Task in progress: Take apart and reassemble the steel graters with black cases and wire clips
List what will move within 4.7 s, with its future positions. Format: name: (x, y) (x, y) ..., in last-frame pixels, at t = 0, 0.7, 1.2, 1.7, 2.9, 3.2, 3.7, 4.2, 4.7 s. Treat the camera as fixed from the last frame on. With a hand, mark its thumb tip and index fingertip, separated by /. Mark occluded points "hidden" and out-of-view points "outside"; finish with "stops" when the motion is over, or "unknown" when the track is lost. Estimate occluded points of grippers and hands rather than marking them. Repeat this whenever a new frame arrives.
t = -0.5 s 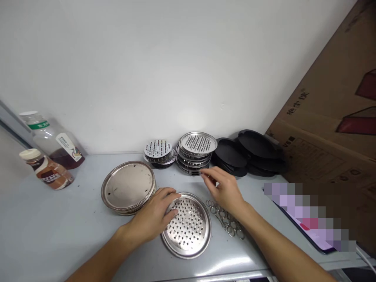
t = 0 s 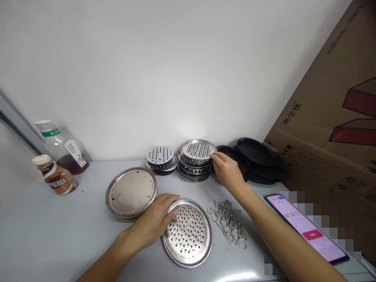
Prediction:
steel tray with perforated insert: (187, 232) (184, 238) (184, 238) (186, 223) hidden hidden hidden hidden hidden
slotted steel grater lid: (198, 150) (195, 191) (194, 226) (189, 218) (187, 216) (185, 216) (184, 216) (183, 217) (182, 219)
left hand: (178, 209)/(182, 197) (169, 214)/(170, 181) (163, 272)/(170, 203) (169, 246)/(172, 201) (169, 242)/(171, 204) (171, 244)/(174, 207) (172, 243)/(176, 209) (172, 252)/(174, 208) (173, 249)/(178, 209)
right hand: (215, 159)/(208, 157) (221, 187)/(218, 191) (208, 202)/(203, 204) (204, 218)/(197, 196) (206, 244)/(196, 200) (203, 244)/(194, 202) (202, 245)/(193, 204) (200, 245)/(192, 203) (206, 213)/(200, 194)

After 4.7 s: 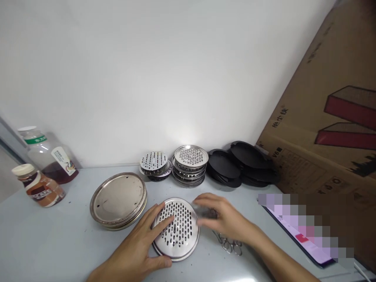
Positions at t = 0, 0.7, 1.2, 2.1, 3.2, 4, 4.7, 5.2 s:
slotted steel grater lid: (176, 227) (176, 227) (174, 233) (171, 221) (171, 226) (171, 229) (179, 228) (178, 227)
round black case: (250, 155) (247, 154) (239, 167) (213, 212) (196, 225) (196, 229) stops
left hand: (167, 262)/(172, 217) (168, 269)/(172, 217) (167, 277)/(169, 222) (160, 250)/(163, 214) (162, 260)/(165, 219) (159, 260)/(163, 218) (163, 263)/(173, 201) (163, 261)/(169, 198)
right hand: (200, 221)/(194, 200) (248, 144)/(248, 143) unknown

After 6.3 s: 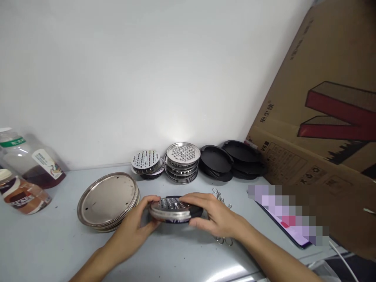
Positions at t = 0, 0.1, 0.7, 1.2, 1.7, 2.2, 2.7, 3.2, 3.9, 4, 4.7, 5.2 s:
round black case: (187, 211) (184, 205) (168, 237) (169, 235) (167, 240) (167, 239) (168, 243) stops
wire clip: hidden hidden hidden hidden hidden (207, 196) (205, 193) (201, 188) (184, 188) (179, 188) (174, 204) (172, 206)
small metal ring: hidden hidden hidden hidden hidden hidden hidden (199, 210) (172, 197) (171, 198) (167, 204) (167, 207)
left hand: (159, 217)/(160, 200) (157, 209)/(158, 198) (160, 203)/(163, 200) (161, 210)/(162, 201) (159, 211)/(160, 203) (159, 212)/(161, 203) (183, 208)/(185, 208) (201, 218)/(202, 213) (176, 197)/(176, 194) (173, 199)/(174, 194) (168, 202)/(169, 202) (169, 203)/(169, 202)
right hand: (188, 226)/(179, 199) (192, 209)/(183, 192) (200, 192)/(199, 198) (212, 191)/(206, 190) (223, 189)/(218, 191) (211, 200)/(207, 199) (207, 192)/(206, 192) (204, 186)/(202, 183) (186, 188)/(184, 188) (181, 187)/(180, 187) (176, 202)/(177, 202) (175, 207)/(176, 206)

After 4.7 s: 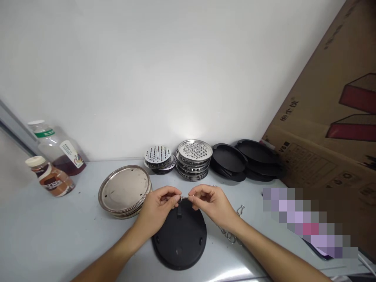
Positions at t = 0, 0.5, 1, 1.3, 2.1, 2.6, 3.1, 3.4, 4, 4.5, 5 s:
wire clip: (186, 198) (185, 200) (185, 201) (185, 198) (185, 204) (185, 205) (185, 205) (184, 201) (187, 201) (184, 200) (180, 193)
small metal ring: (180, 198) (180, 200) (180, 201) (181, 197) (180, 203) (181, 205) (181, 206) (178, 200) (184, 203) hidden hidden
left hand: (181, 196)/(181, 196) (182, 197)/(182, 196) (181, 199)/(182, 198) (181, 196)/(180, 194) (185, 199)/(188, 198) (185, 205)/(185, 201) (183, 206)/(186, 202) (176, 202)/(183, 199) (180, 202)/(190, 197) (182, 201)/(185, 200) (180, 194)/(182, 197)
right hand: (189, 197)/(189, 197) (188, 201)/(188, 200) (190, 201)/(189, 200) (190, 199)/(190, 199) (187, 207)/(184, 208) (188, 206)/(185, 207) (192, 210)/(189, 212) (193, 208)/(191, 210) (192, 199)/(191, 198) (184, 204)/(183, 197) (184, 196)/(180, 194)

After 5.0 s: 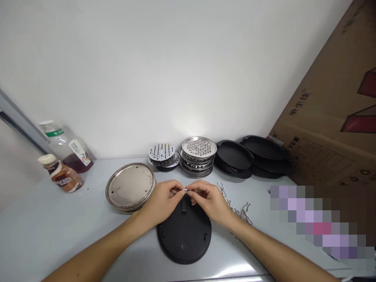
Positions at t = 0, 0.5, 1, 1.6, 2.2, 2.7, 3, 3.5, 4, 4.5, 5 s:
slotted steel grater lid: hidden hidden hidden hidden hidden hidden hidden hidden hidden (180, 248) (139, 209)
round black case: (184, 229) (184, 229) (184, 229) (185, 229) (185, 228) (185, 229) (185, 229) (184, 227) (189, 235) (161, 227) (121, 192)
wire clip: (185, 190) (184, 194) (184, 194) (184, 194) (183, 195) (185, 195) (187, 193) (189, 193) (198, 195) hidden hidden
left hand: (185, 191)/(187, 194) (180, 195)/(185, 195) (178, 194)/(184, 196) (178, 199)/(185, 195) (180, 201)/(187, 199) (181, 202)/(192, 196) (179, 200)/(189, 193) (190, 257)/(196, 222) (186, 269)/(192, 232) (164, 243)/(164, 242) unknown
right hand: (189, 193)/(185, 191) (191, 195)/(187, 196) (192, 196)/(184, 196) (192, 198)/(182, 197) (190, 198)/(181, 199) (194, 198)/(188, 200) (195, 196)/(186, 190) (199, 195)/(189, 195) (202, 196)/(195, 194) (188, 199)/(186, 207) (148, 179)/(155, 174)

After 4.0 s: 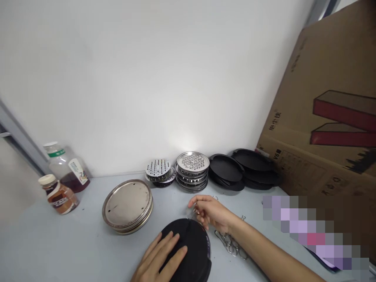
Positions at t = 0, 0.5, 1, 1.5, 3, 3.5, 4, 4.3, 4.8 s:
slotted steel grater lid: hidden (173, 260) (134, 216) (95, 173) (115, 187) (122, 183) stops
round black case: (185, 252) (156, 245) (118, 210) (88, 182) (109, 197) (104, 195) stops
stack of round metal trays: (128, 211) (128, 211) (128, 211) (132, 217) (140, 225) (131, 217) stops
plain round steel tray: (127, 203) (127, 203) (127, 203) (131, 209) (139, 218) (130, 212) (128, 211) (129, 208) (194, 239)
left hand: outside/(187, 248) (159, 260)/(160, 260) unknown
right hand: (197, 210)/(190, 209) (183, 214)/(182, 223) (145, 196)/(152, 190) (151, 208)/(150, 192) (162, 239)/(162, 207) (163, 235)/(162, 205) (189, 206)/(185, 200) (195, 201)/(192, 197) (202, 194)/(198, 191)

